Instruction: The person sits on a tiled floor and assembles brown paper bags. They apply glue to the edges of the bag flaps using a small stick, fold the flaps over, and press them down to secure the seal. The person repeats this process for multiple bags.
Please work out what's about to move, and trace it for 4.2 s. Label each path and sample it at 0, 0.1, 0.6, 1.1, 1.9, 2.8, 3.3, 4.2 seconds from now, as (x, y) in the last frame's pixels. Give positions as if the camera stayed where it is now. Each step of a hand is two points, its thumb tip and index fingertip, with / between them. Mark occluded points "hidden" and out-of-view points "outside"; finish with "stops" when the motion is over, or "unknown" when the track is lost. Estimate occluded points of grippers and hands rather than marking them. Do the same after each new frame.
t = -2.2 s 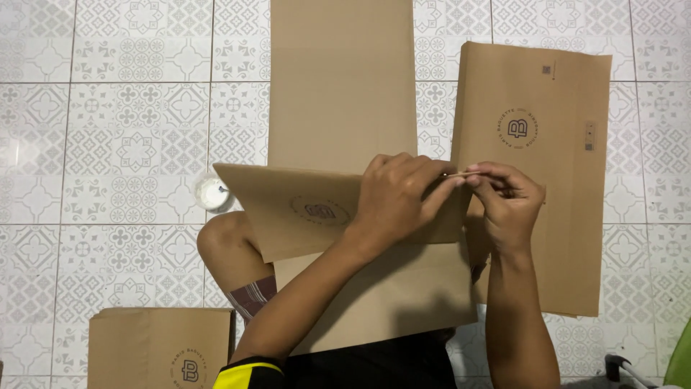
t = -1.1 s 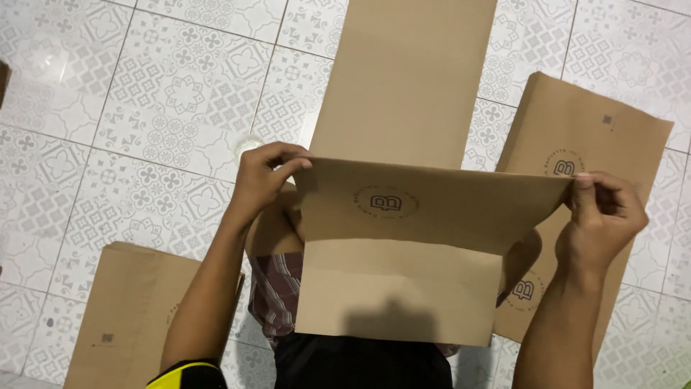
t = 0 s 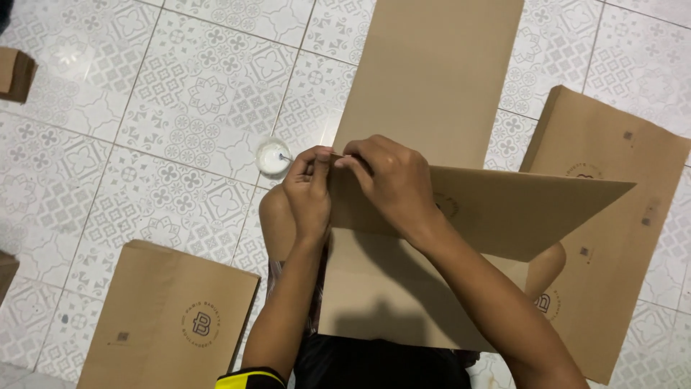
brown paper bag sheet with logo: (443, 249) (447, 249) (451, 251) (450, 246) (435, 238) (418, 222) (414, 228) (442, 171)
left hand: (324, 150)/(329, 148) (329, 148)/(332, 149) (349, 149)/(345, 149) (347, 137)/(342, 137) (340, 118)/(339, 117) (352, 96)/(353, 94) (319, 174)/(343, 163) (331, 157)/(321, 141)
right hand: (343, 160)/(347, 150) (355, 159)/(356, 152) (371, 155)/(370, 152) (474, 167)/(474, 164) (606, 190)/(593, 188) (507, 237)/(505, 227) (502, 306)/(479, 303) (545, 190)/(566, 183)

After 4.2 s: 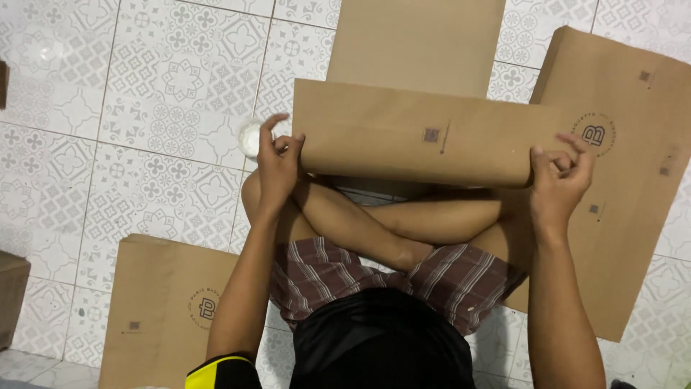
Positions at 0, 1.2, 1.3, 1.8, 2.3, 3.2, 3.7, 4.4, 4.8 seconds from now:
brown paper bag sheet with logo: (421, 138) (418, 154) (415, 155) (406, 154) (402, 152) (407, 155) stops
left hand: (299, 134)/(288, 119) (333, 183)/(333, 164) (331, 182)/(331, 162) (325, 173)/(321, 159) (324, 178)/(320, 166) (386, 188)/(389, 172) (400, 188)/(401, 174) (416, 184)/(415, 179) (430, 188)/(432, 184)
right hand: (538, 148)/(561, 138) (415, 193)/(415, 154) (410, 192)/(413, 152) (401, 185)/(398, 155) (402, 185)/(396, 163) (417, 194)/(416, 172) (425, 193)/(425, 174) (440, 193)/(441, 174) (458, 195)/(463, 178)

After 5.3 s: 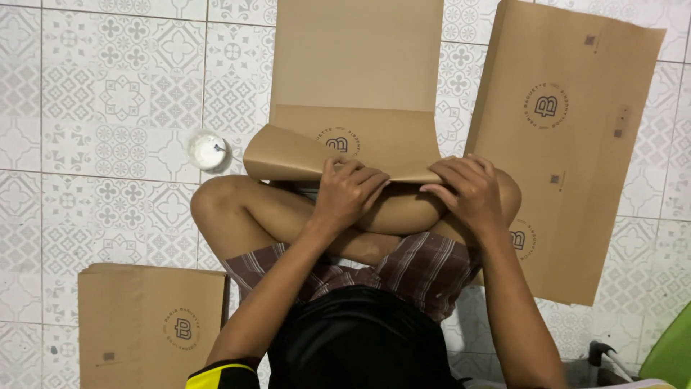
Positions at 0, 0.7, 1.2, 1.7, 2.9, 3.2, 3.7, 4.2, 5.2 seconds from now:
brown paper bag sheet with logo: (350, 146) (351, 146) (356, 146) (357, 145) (365, 145) (363, 144) (357, 143) (371, 135) (350, 136)
left hand: (385, 179)/(386, 177) (400, 183)/(401, 181) (412, 183)/(414, 179) (425, 182)/(426, 178) (457, 182)/(456, 178) (463, 183)/(461, 179) (446, 179)/(446, 179) (398, 173)/(395, 174) (369, 167)/(365, 166)
right hand: (423, 188)/(429, 167) (434, 190)/(441, 171) (445, 189)/(452, 172) (451, 184)/(456, 176) (463, 175)/(467, 176) (464, 174)/(465, 178) (460, 171)/(462, 180) (470, 166)/(471, 176) (397, 169)/(397, 171)

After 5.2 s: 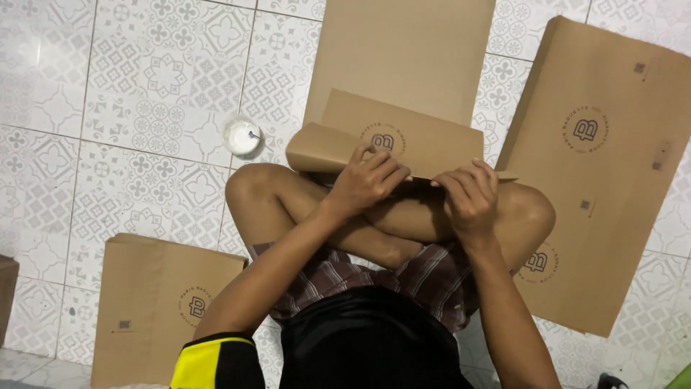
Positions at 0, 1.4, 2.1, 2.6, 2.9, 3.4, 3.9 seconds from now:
brown paper bag sheet with logo: (394, 138) (407, 147) (408, 132) (393, 93) (395, 90) (393, 87) (395, 84)
left hand: (409, 172)/(405, 170) (296, 161)/(296, 159) (327, 160)/(323, 133) (313, 149)/(306, 118) (310, 140)/(297, 121) (301, 98)/(308, 121) (329, 149)/(332, 138)
right hand: (436, 176)/(436, 179) (470, 185)/(470, 194) (455, 184)/(458, 183) (436, 169)/(437, 159) (458, 161)/(472, 153) (457, 130)/(468, 134) (450, 168)/(453, 148)

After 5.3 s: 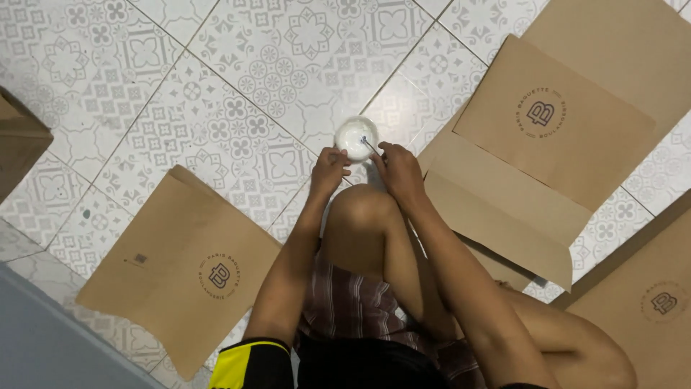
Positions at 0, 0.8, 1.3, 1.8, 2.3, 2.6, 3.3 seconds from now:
small glue stick: (373, 148) (375, 151) (378, 154) (445, 163) (505, 226) (513, 221) (602, 214)
left hand: (345, 151)/(342, 152) (351, 153)/(348, 159) (352, 153)/(349, 159) (338, 137)/(330, 135) (450, 200)/(461, 183) (460, 196)/(459, 178) (468, 173)/(463, 141)
right hand: (374, 155)/(379, 148) (386, 162)/(384, 161) (389, 159)/(387, 157) (447, 177)/(441, 174) (504, 241)/(499, 237) (513, 235)/(510, 233) (605, 229)/(598, 226)

